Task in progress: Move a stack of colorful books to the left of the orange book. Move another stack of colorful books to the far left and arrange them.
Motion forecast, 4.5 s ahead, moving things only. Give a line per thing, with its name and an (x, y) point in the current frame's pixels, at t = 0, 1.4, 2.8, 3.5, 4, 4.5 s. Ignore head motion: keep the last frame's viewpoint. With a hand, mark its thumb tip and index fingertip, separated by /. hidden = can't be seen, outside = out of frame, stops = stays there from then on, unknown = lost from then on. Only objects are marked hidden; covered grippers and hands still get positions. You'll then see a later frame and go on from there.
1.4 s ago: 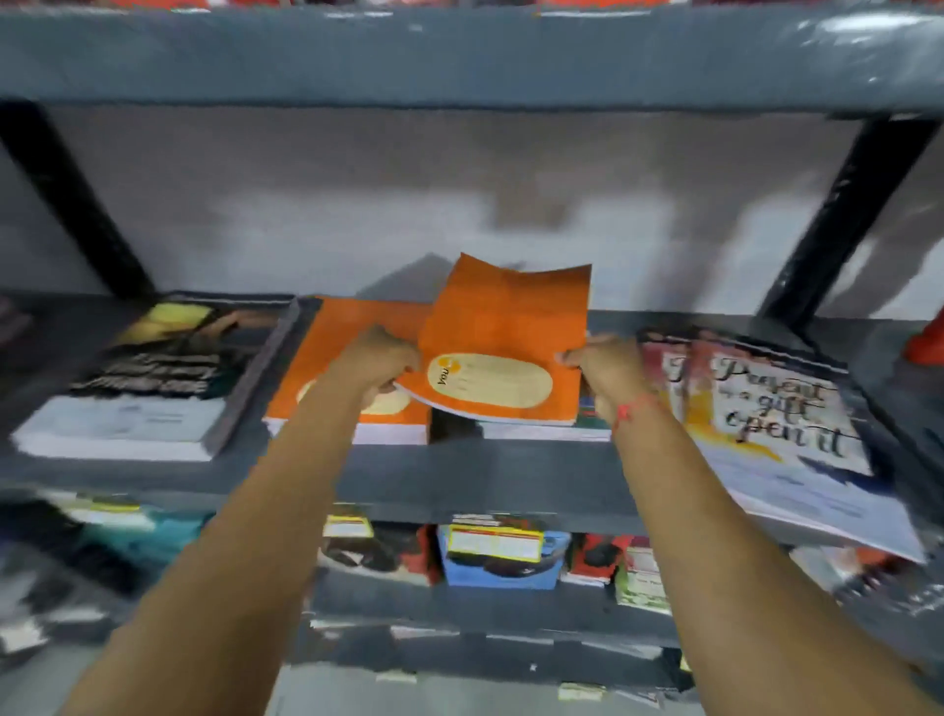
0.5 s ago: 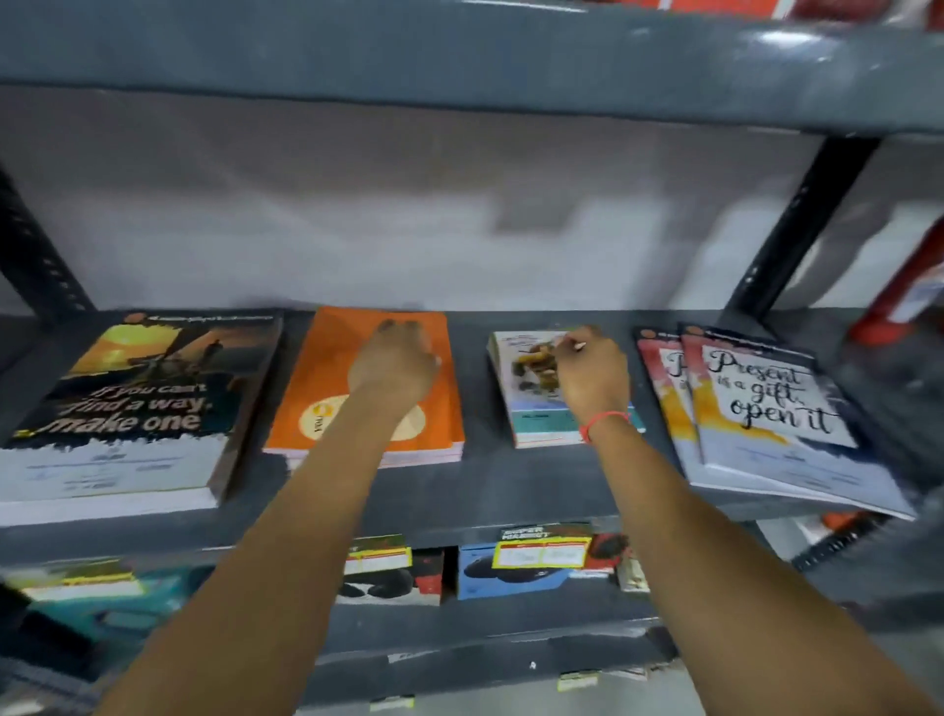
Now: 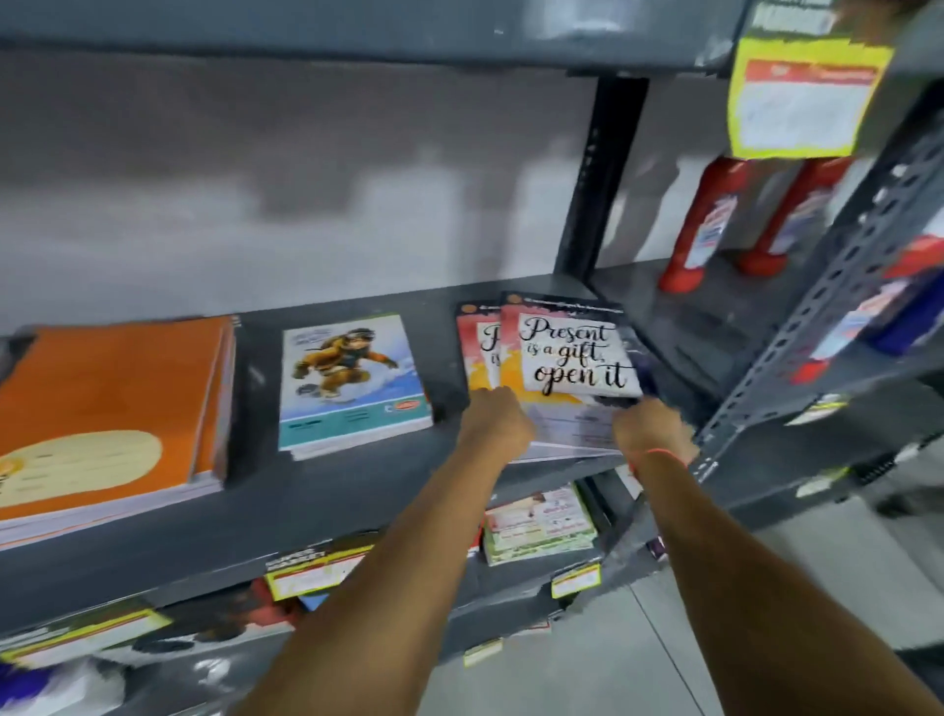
colorful 'Present is a gift' notebook: (575, 372) outside outside outside outside hidden
colorful 'Present is a gift' notebook: (482, 354) (482, 354) (540, 374) (532, 348) (79, 345) outside
left hand: (519, 425)/(503, 416) outside (488, 433)/(482, 434) (466, 397)/(467, 391) outside outside
right hand: (626, 413)/(642, 411) outside (611, 418)/(621, 418) (608, 395)/(615, 385) (114, 422)/(112, 404) outside

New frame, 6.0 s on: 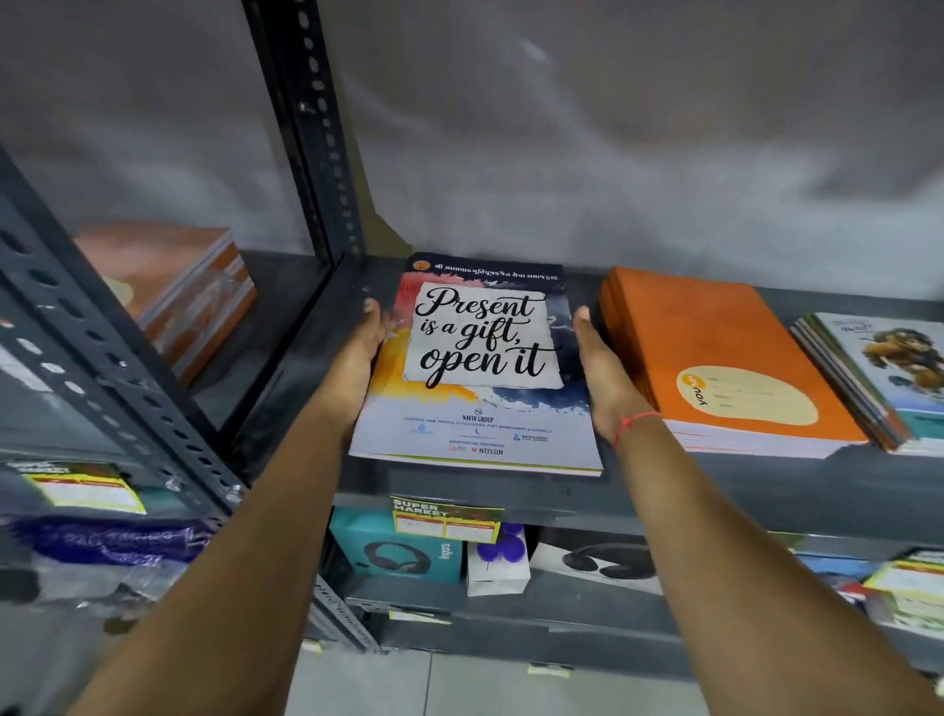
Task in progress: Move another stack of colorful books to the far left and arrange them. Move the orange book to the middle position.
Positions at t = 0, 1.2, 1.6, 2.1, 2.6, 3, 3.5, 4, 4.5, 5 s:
colorful 'Present is a gift' notebook: (479, 362) (478, 350) (483, 343) stops
left hand: (384, 305)/(431, 321) (395, 449)/(369, 386) (376, 442)/(364, 396) (380, 438)/(366, 394) (381, 435)/(367, 392) (381, 433)/(365, 393) (375, 424)/(354, 392) (691, 377)/(655, 381) (687, 416)/(654, 379) (680, 424)/(648, 389)
right hand: (572, 310)/(533, 343) (535, 460)/(575, 384) (552, 461)/(576, 394) (554, 457)/(583, 394) (562, 451)/(587, 396) (559, 449)/(584, 397) (626, 461)/(627, 425) (901, 390)/(851, 394) (848, 437)/(839, 384) (830, 439)/(825, 390)

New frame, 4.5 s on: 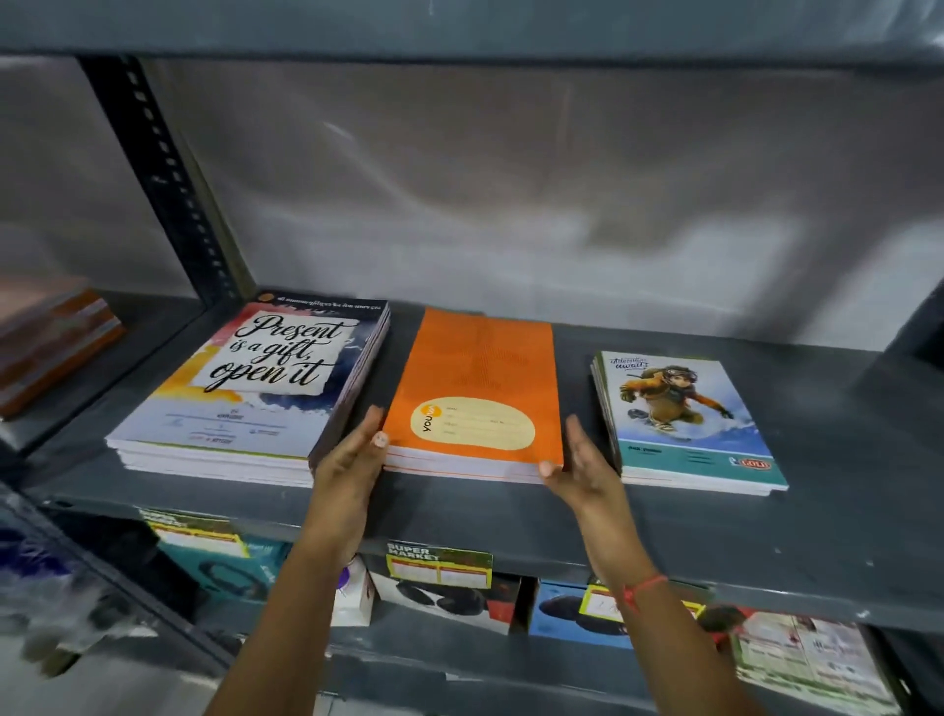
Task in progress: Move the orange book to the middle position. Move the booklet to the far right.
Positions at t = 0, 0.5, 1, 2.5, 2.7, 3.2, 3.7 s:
stack of green snowboarder booklets: (686, 416) (686, 416) (686, 416) (667, 414) stops
left hand: (388, 439)/(384, 406) (397, 447)/(388, 416) (399, 446)/(388, 416) (639, 473)/(617, 438) (637, 472)/(616, 440) (633, 468)/(613, 437) (630, 463)/(610, 436)
right hand: (536, 461)/(562, 413) (539, 465)/(555, 420) (541, 464)/(554, 427) (766, 486)/(767, 440) (767, 483)/(768, 442) stops

